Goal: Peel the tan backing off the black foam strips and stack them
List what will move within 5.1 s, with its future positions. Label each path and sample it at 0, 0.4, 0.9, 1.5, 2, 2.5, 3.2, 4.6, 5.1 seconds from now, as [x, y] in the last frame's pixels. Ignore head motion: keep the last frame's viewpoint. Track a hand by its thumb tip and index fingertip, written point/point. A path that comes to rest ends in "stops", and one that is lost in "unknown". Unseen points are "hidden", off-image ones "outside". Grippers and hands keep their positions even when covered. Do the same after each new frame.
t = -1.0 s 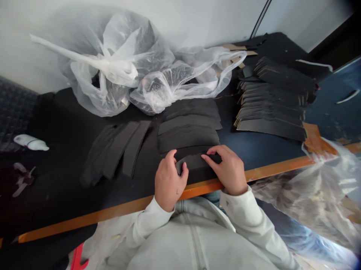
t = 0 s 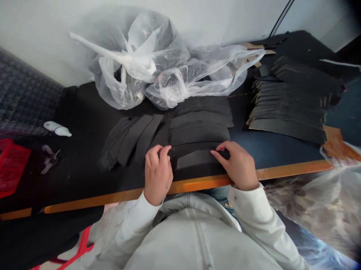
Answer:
black foam strip: [195, 158] [207, 158] [212, 157] [216, 156] [199, 173] [143, 132] [146, 140] stops
black foam strip: [288, 128] [288, 128] [288, 128] [288, 128] [288, 128] [285, 133] [297, 177] [239, 150] [242, 162]
curved black fabric piece: hidden hidden hidden hidden hidden [200, 134] [209, 152] hidden hidden
left hand: [169, 157]/[170, 147] [213, 190]/[215, 160] [213, 191]/[213, 160] [212, 189]/[215, 162] [186, 196]/[200, 184] [147, 150]/[146, 129] [194, 188]/[195, 171] [207, 159]/[203, 163] [228, 169]/[215, 171]
right hand: [214, 148]/[218, 151] [219, 152]/[219, 149] [231, 150]/[234, 153] [267, 156]/[262, 145] [212, 184]/[210, 164] [261, 143]/[265, 128] [277, 183]/[267, 178] [215, 166]/[213, 156] [235, 169]/[234, 176]

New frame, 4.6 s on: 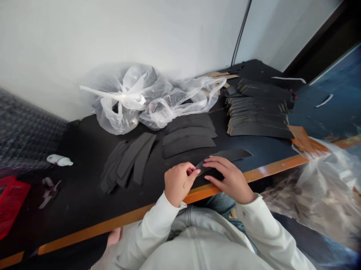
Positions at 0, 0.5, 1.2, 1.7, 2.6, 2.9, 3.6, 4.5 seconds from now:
black foam strip: [223, 157] [223, 167] [254, 165] [171, 189] [181, 187] [187, 188] [189, 161] [186, 160]
tan backing strip: hidden [209, 179] [201, 182] [216, 176] hidden hidden hidden hidden
left hand: [198, 170]/[196, 174] [210, 174]/[204, 179] [178, 190]/[170, 178] [195, 185]/[191, 183] [184, 182]/[182, 184] [199, 182]/[199, 184] [176, 165]/[173, 162] [175, 166]/[175, 161]
right hand: [206, 175]/[203, 166] [218, 174]/[220, 181] [290, 157]/[273, 164] [251, 235]/[212, 197] outside unknown

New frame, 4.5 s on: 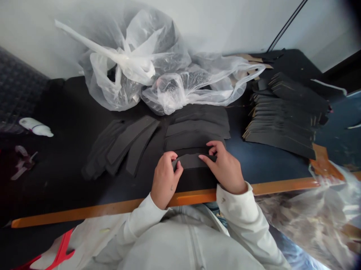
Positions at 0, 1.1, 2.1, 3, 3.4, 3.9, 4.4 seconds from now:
black foam strip: [192, 160] [186, 163] [203, 168] [203, 167] [206, 170] [189, 204] [131, 133]
curved black fabric piece: [192, 156] [192, 156] [199, 161] [198, 161] [201, 161] [188, 191] [131, 132]
left hand: [177, 162]/[178, 158] [166, 167]/[162, 158] [199, 212]/[200, 174] [199, 207]/[201, 174] [198, 206]/[201, 174] [164, 216]/[188, 209] [120, 156]/[134, 143]
right hand: [202, 153]/[207, 146] [201, 153]/[208, 144] [226, 153]/[234, 147] [216, 158]/[221, 165] [218, 174]/[217, 158] [210, 180]/[205, 166] [205, 173]/[205, 153]

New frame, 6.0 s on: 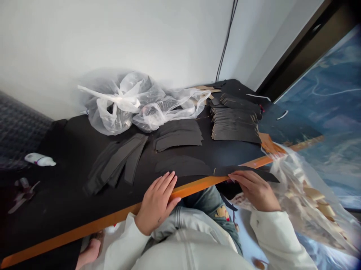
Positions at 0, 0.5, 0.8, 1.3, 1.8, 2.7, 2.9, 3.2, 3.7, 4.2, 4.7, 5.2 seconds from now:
black foam strip: [246, 172] [240, 169] [240, 168] [192, 155] [188, 171] [194, 227] [180, 220] [173, 200] [162, 176] [192, 181] [185, 171] [186, 171]
tan backing strip: hidden hidden hidden hidden [177, 180] [181, 178] [235, 217] hidden hidden hidden hidden hidden
left hand: [179, 196]/[178, 176] [185, 191]/[180, 171] [181, 191]/[183, 180] [178, 176]/[175, 187] [168, 177]/[167, 190] [192, 229]/[178, 207] unknown
right hand: [239, 178]/[228, 176] [239, 177]/[230, 169] [240, 172]/[232, 167] [178, 192]/[184, 182] [197, 167]/[198, 180] outside outside/[196, 266] [204, 219]/[208, 216] [312, 175]/[304, 168] [231, 183]/[232, 161] [197, 170]/[199, 163] [193, 170]/[198, 167]

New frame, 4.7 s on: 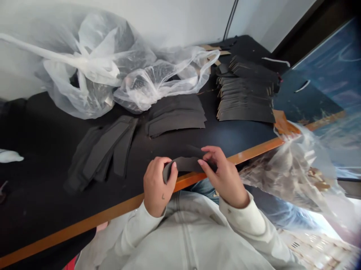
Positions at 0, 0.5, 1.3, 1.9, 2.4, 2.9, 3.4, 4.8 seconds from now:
black foam strip: [186, 164] [186, 161] [186, 161] [177, 164] [175, 165] [181, 169] [187, 166] [188, 174]
curved black fabric piece: [185, 155] [185, 155] [185, 155] [185, 155] [185, 155] [182, 165] [187, 162] [188, 172]
left hand: [173, 164]/[172, 165] [173, 161]/[173, 164] [174, 161]/[173, 164] [158, 165]/[150, 155] [155, 167]/[152, 159] [190, 204]/[181, 165] [191, 203]/[184, 166] [184, 192]/[187, 175]
right hand: [200, 160]/[203, 151] [194, 158]/[200, 154] [194, 158]/[199, 155] [194, 158]/[200, 155] [193, 159]/[199, 157] [190, 155]/[196, 146] [197, 159]/[204, 164] [189, 159]/[197, 164]

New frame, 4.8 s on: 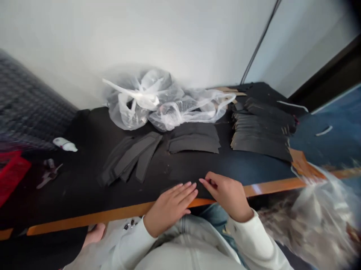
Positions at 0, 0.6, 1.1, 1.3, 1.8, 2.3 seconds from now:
black foam strip: [199, 191] [157, 189] [137, 150] [129, 157] stops
black foam strip: [262, 149] [262, 149] [262, 149] [264, 148] [249, 156] [211, 156]
curved black fabric piece: [199, 190] [157, 189] [137, 150] [129, 158] stops
left hand: [192, 210]/[198, 192] [157, 196]/[168, 186] [144, 169]/[149, 161] [176, 197]/[181, 177] [194, 201]/[194, 186] [202, 174]/[199, 182]
right hand: [201, 178]/[208, 185] [194, 174]/[194, 174] [219, 151]/[220, 146] [231, 149]/[236, 143] [241, 157]/[237, 153] [205, 184]/[205, 177]

